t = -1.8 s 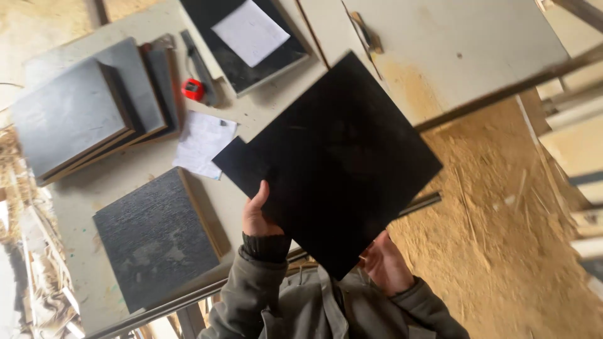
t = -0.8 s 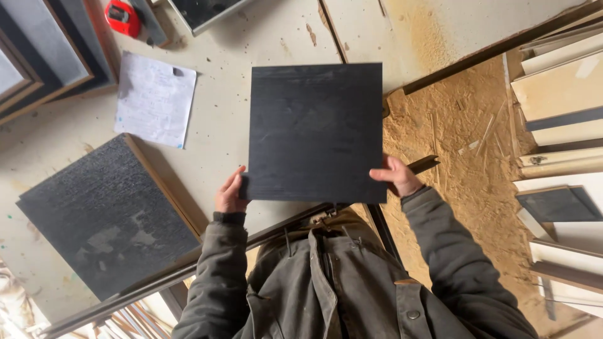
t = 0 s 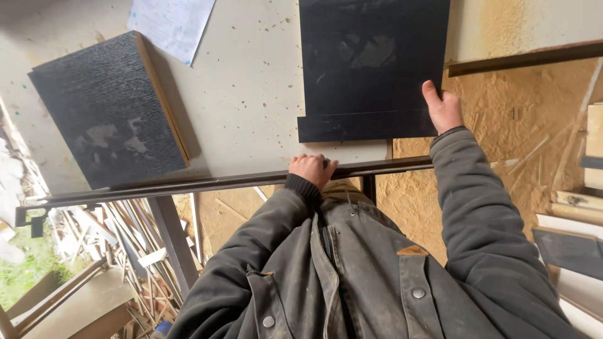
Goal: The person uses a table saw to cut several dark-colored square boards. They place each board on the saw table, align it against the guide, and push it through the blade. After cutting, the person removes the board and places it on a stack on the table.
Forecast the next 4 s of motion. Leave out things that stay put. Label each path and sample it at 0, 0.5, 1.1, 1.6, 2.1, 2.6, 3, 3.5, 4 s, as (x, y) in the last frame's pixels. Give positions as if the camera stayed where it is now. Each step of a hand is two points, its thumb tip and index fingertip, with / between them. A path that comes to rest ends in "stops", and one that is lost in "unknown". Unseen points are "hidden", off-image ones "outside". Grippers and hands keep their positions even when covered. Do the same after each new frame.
black square board: (372, 64) (374, 87) (374, 89) (370, 83) (364, 84) (362, 89) (363, 86) stops
sliding saw table with guide fence: (198, 57) (203, 59) (211, 49) (203, 39) (188, 38) (194, 45) (192, 47) stops
left hand: (336, 162)/(321, 167) (329, 170)/(317, 166) (307, 136)/(302, 130) (309, 139)/(305, 120) (306, 145)/(302, 119) (303, 141)/(301, 116) (303, 144)/(302, 117) stops
right hand: (427, 81)/(428, 102) (425, 104)/(436, 118) (400, 138)/(410, 131) (371, 132)/(376, 121) stops

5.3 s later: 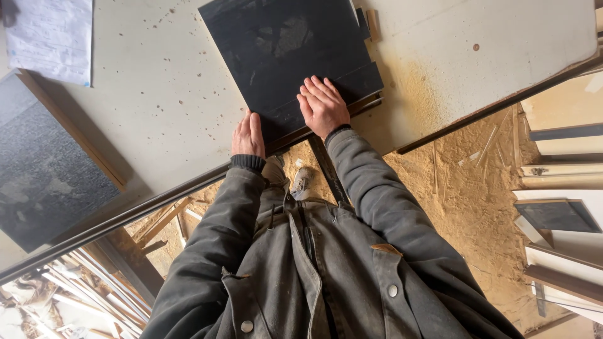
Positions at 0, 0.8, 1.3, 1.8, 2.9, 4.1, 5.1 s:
black square board: (290, 52) (287, 54) (291, 58) (292, 60) (287, 51) (311, 63) outside
sliding saw table with guide fence: (118, 75) (134, 81) (135, 87) (136, 86) (132, 81) (119, 74) (100, 27)
left hand: (254, 116)/(249, 109) (260, 114)/(248, 108) (263, 113)/(245, 109) (263, 113)/(245, 108) (255, 106)/(243, 106) (269, 130)/(263, 124) (305, 78)/(242, 36)
right hand: (299, 96)/(302, 88) (298, 92)/(300, 85) (298, 92)/(300, 85) (297, 92)/(300, 84) (292, 93)/(295, 79) (344, 97)/(348, 93) (378, 3)/outside

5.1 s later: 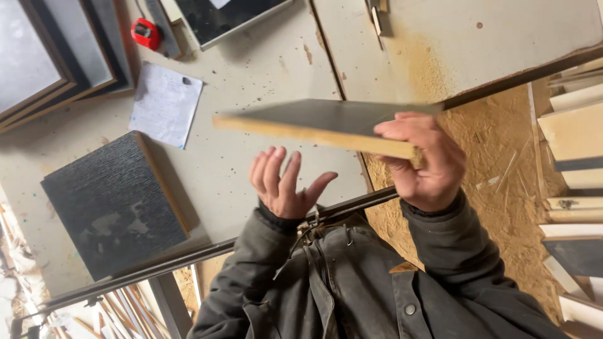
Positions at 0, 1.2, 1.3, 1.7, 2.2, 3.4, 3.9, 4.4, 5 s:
black square board: (325, 127) (351, 127) (355, 129) (346, 134) (343, 133) (338, 131) (335, 124) stops
sliding saw table with guide fence: (188, 122) (188, 122) (188, 122) (188, 122) (188, 122) (188, 122) (188, 122) (206, 124) (207, 129)
left hand: (332, 170)/(294, 152) (293, 135)/(294, 129) (299, 134)/(302, 127) (301, 138)/(299, 141) (304, 149)/(288, 172) (341, 221)/(339, 181) (335, 219)/(336, 181) (332, 213)/(334, 179) (332, 214)/(331, 179)
right hand: (381, 149)/(391, 134) (406, 113)/(409, 122) (410, 112)/(414, 122) (392, 117)/(401, 130) (384, 121)/(397, 136) (396, 185)/(414, 168) (369, 202)/(386, 164) (358, 194)/(344, 175) (353, 196)/(341, 175)

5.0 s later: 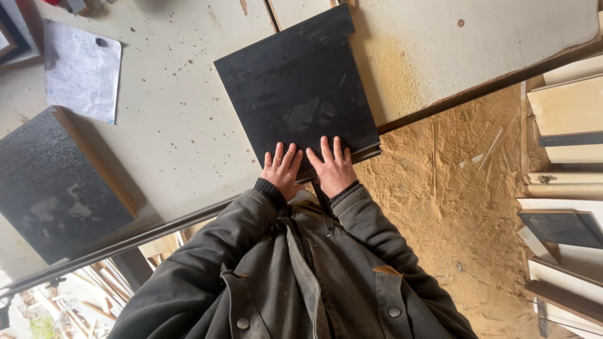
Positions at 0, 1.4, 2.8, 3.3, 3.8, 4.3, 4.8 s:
black square board: (300, 96) (299, 94) (289, 81) (285, 75) (284, 80) (291, 84) (325, 114)
sliding saw table with guide fence: (127, 99) (117, 115) (159, 135) (145, 131) (128, 116) (125, 101) (152, 122)
left hand: (303, 190)/(300, 153) (301, 186)/(300, 150) (298, 146)/(287, 111) (297, 151)/(285, 117) (301, 159)/(288, 127) (293, 167)/(282, 138) (280, 156)/(274, 155)
right hand: (322, 170)/(309, 148) (318, 177)/(308, 148) (304, 144)/(293, 112) (302, 151)/(292, 118) (305, 155)/(295, 125) (302, 151)/(306, 126) (375, 140)/(379, 143)

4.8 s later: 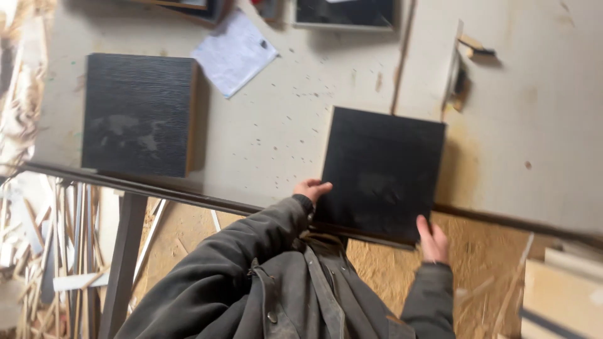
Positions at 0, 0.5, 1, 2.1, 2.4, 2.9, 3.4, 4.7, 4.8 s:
black square board: (382, 174) (374, 175) (181, 185) (143, 137) stops
left hand: (330, 185)/(321, 182) (285, 181)/(283, 187) (115, 225)/(117, 223) (111, 205)/(124, 205) (150, 196)/(166, 205) (175, 185)/(184, 196) (196, 226)/(198, 227) (207, 215)/(206, 214) (199, 212)/(198, 211)
right hand: (422, 218)/(421, 223) (399, 241)/(403, 229) (212, 219)/(213, 207) (234, 251)/(242, 255) (261, 264)/(267, 267) (365, 266)/(375, 275) (401, 207)/(406, 210) (302, 236)/(313, 231) (306, 235)/(318, 230)

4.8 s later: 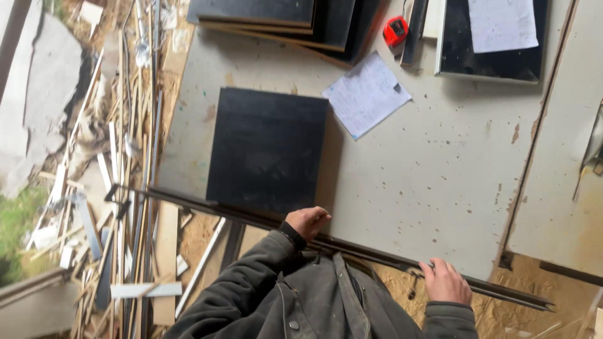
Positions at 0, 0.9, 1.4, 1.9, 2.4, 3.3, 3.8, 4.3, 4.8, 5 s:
left hand: (328, 218)/(324, 215) (280, 180)/(279, 179) (272, 161)/(271, 161) (261, 118)/(260, 114) (248, 100)/(252, 104) (250, 114)/(253, 116) (254, 112)/(255, 112) (256, 112)/(255, 111) (227, 22)/(231, 29) (259, 2)/outside
right hand: (422, 264)/(434, 261) (330, 211)/(335, 200) (302, 176)/(305, 172) (271, 121)/(274, 115) (247, 91)/(257, 68) (218, 74)/(220, 49) (292, 60)/(304, 35) (303, 66)/(305, 54) (252, 66)/(258, 54) (255, 69)/(264, 56)

